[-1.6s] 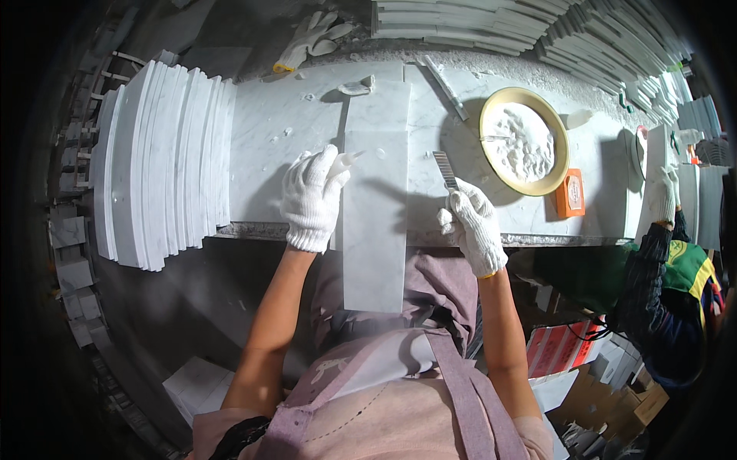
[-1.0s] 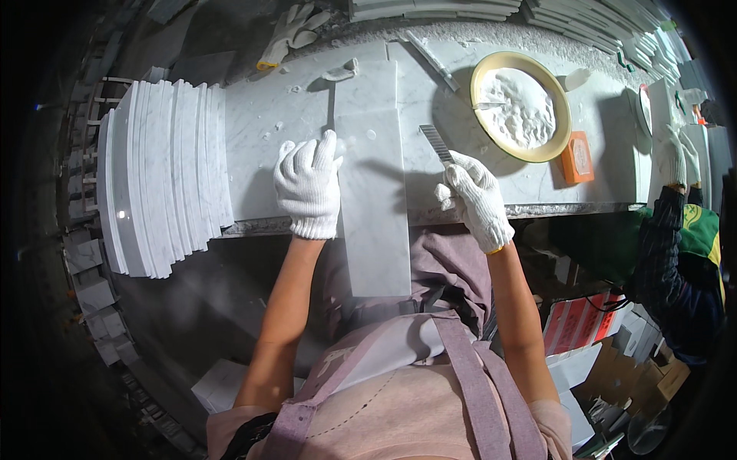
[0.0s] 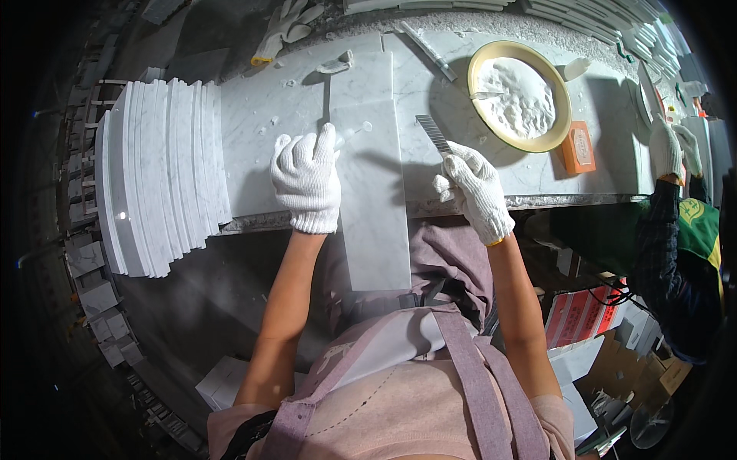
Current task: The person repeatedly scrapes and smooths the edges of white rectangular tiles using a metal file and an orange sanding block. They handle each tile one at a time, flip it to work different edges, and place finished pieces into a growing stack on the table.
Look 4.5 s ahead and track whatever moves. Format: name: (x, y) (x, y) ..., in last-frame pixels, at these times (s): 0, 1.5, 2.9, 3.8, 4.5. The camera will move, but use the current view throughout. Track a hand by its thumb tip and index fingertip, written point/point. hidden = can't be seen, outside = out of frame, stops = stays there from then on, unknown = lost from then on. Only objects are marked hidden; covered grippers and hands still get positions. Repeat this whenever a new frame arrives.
flat metal scraper blade: (434, 136) (443, 137) (435, 140) (436, 150) (484, 147)
small translucent glue bottle: (330, 143) (273, 133) (280, 114) stops
left hand: (331, 156)/(329, 128) (298, 133)/(277, 124) (354, 185)/(327, 159) (373, 149)/(368, 114) (355, 154)/(342, 131)
right hand: (449, 159)/(442, 147) (452, 158)/(444, 147) (451, 159)/(440, 152) (450, 171)/(444, 163) (499, 168)/(494, 156)

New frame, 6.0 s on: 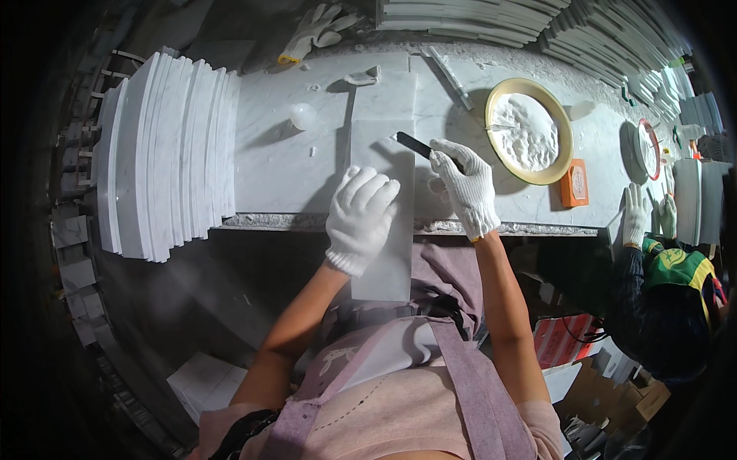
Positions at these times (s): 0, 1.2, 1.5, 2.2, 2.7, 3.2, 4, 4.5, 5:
white rectangular marble tile: (383, 209) (383, 209) (380, 209) (398, 196) (467, 172) (379, 205) (380, 204) (372, 202) (376, 207)
flat metal scraper blade: (417, 146) (447, 236) (385, 253) (409, 241) (459, 208) (392, 240) (419, 194) (421, 182) (425, 183)
left hand: (393, 206)/(395, 187) (363, 204)/(351, 182) (347, 265)/(334, 257) (389, 257)/(387, 245) (443, 242)/(416, 234) (369, 257)/(373, 245) (359, 248)/(355, 249) (359, 244)/(344, 253) (331, 237)/(330, 235)
right hand: (437, 156)/(436, 145) (449, 252)/(442, 248) (398, 266)/(396, 262) (420, 261)/(414, 256) (453, 227)/(442, 234) (401, 256)/(399, 253) (430, 214)/(423, 217) (428, 204)/(423, 197) (429, 204)/(423, 191)

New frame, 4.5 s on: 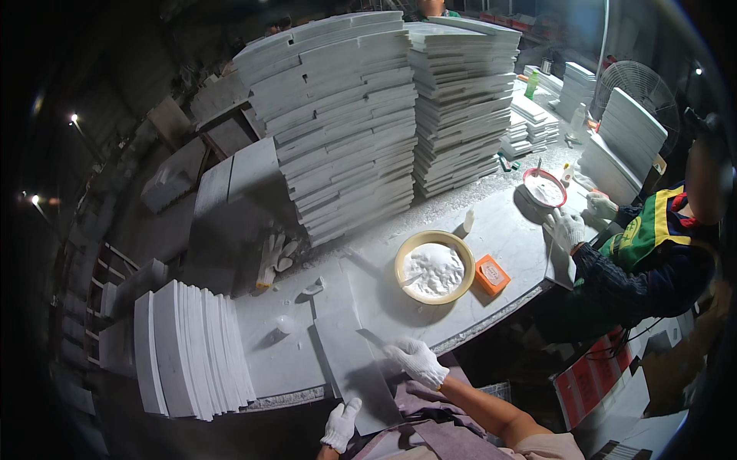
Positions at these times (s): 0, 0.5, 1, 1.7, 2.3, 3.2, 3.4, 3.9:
flat metal scraper blade: (375, 340) (377, 339) (336, 370) (367, 366) (354, 316) (334, 318) stops
left hand: (358, 400)/(352, 413) (334, 400)/(334, 400) (340, 373)/(341, 379) (352, 372)/(353, 376) (361, 364)/(349, 350) stops
right hand: (385, 351)/(383, 349) (384, 351)/(380, 346) (359, 385)/(348, 361) (381, 373)/(377, 365) (375, 323)/(367, 313) (356, 318)/(343, 312) (356, 320)/(342, 313) (352, 322)/(334, 316)

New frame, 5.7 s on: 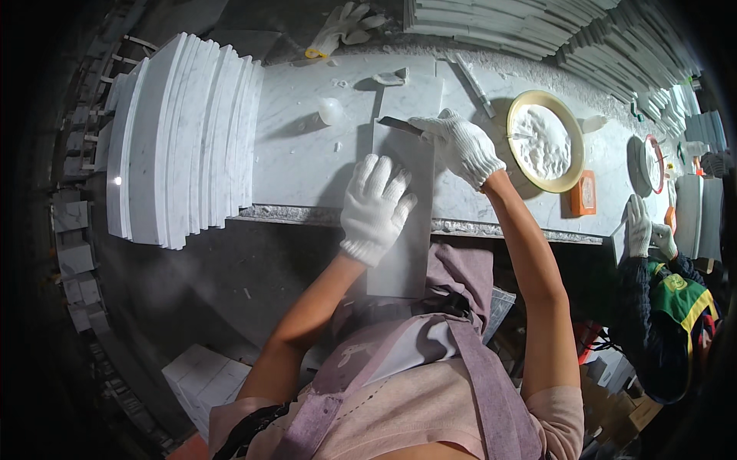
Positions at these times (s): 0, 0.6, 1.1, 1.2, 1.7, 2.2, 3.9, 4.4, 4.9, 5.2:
white rectangular marble tile: (402, 207) (402, 207) (402, 207) (402, 207) (402, 207) (402, 207) (413, 204) (480, 209) (477, 216) (473, 214)
flat metal scraper blade: (401, 125) (397, 137) (482, 177) (481, 200) (462, 238) (436, 251) (425, 193) (487, 215) (490, 227) (562, 219)
left hand: (407, 200)/(403, 178) (411, 200)/(403, 176) (421, 227)/(423, 202) (426, 226)/(434, 198) (417, 199)/(419, 170) (430, 179)/(419, 150) (358, 241)/(348, 222) (463, 201)/(449, 177) (471, 186)/(461, 186) (469, 184)/(455, 193)
right hand: (433, 140)/(417, 125) (426, 140)/(409, 127) (494, 204)/(485, 181) (497, 226)/(479, 213) (462, 254)/(452, 249) (442, 264)/(433, 258) (428, 214)/(419, 210) (485, 226)/(481, 220) (494, 242)/(493, 232) (561, 231)/(550, 228)

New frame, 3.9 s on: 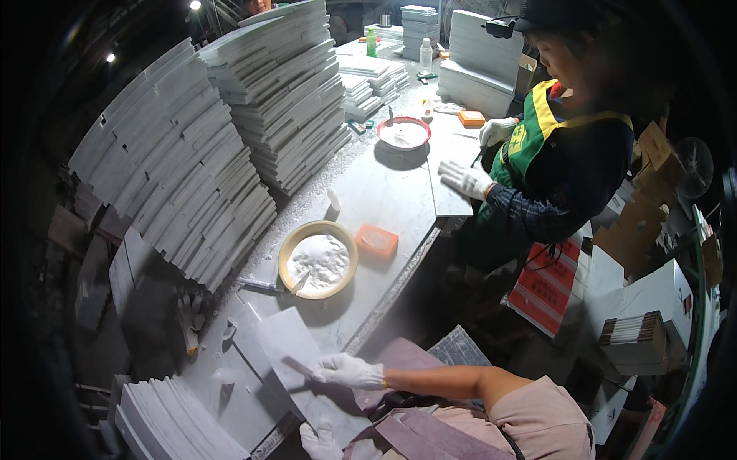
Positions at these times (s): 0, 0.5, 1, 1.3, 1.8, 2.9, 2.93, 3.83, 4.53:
white rectangular marble tile: (309, 377) (329, 343) (339, 345) (343, 344) stops
flat metal scraper blade: (301, 368) (335, 341) (351, 341) (374, 281) (337, 253) (335, 256) (334, 258) (332, 278) (332, 278)
left hand: (320, 421)/(305, 417) (316, 351)/(308, 344) (317, 336)/(324, 337) (319, 334)/(326, 344) (327, 328)/(332, 339) (327, 321)/(335, 330) stops
right hand: (313, 376)/(311, 378) (340, 348)/(337, 347) (362, 344)/(356, 340) (381, 287)/(379, 293) (355, 252)/(351, 244) (353, 250)/(349, 248) (353, 252)/(350, 251) (350, 269)/(344, 267) (354, 270)/(345, 267)

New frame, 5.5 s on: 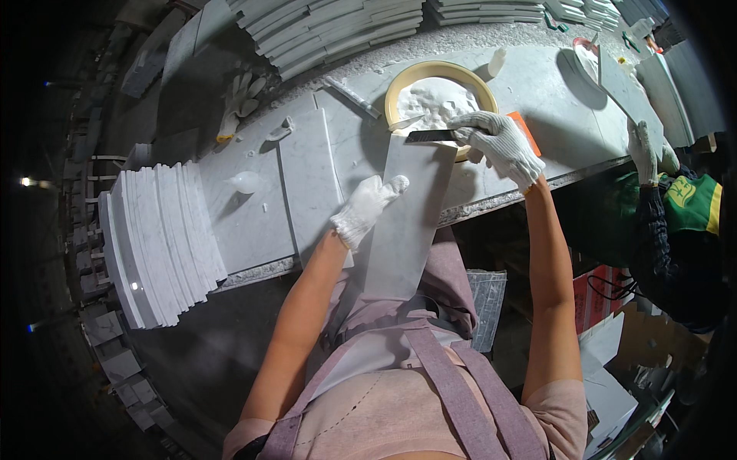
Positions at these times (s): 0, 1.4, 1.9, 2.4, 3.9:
white rectangular marble tile: (409, 215) (413, 216) (409, 220) (410, 213) (396, 228)
flat metal scraper blade: (431, 136) (483, 133) stops
small translucent glue bottle: (245, 182) (245, 182) (245, 182) (248, 178) (426, 167)
left hand: (407, 181)/(401, 195) (403, 176)/(412, 184) (414, 182)/(413, 190) (413, 187)/(414, 193) (381, 187)/(384, 198)
right hand: (465, 135)/(455, 130) (501, 129)/(500, 114) (282, 195)/(273, 175) (243, 184)/(247, 173) (425, 158)/(425, 148)

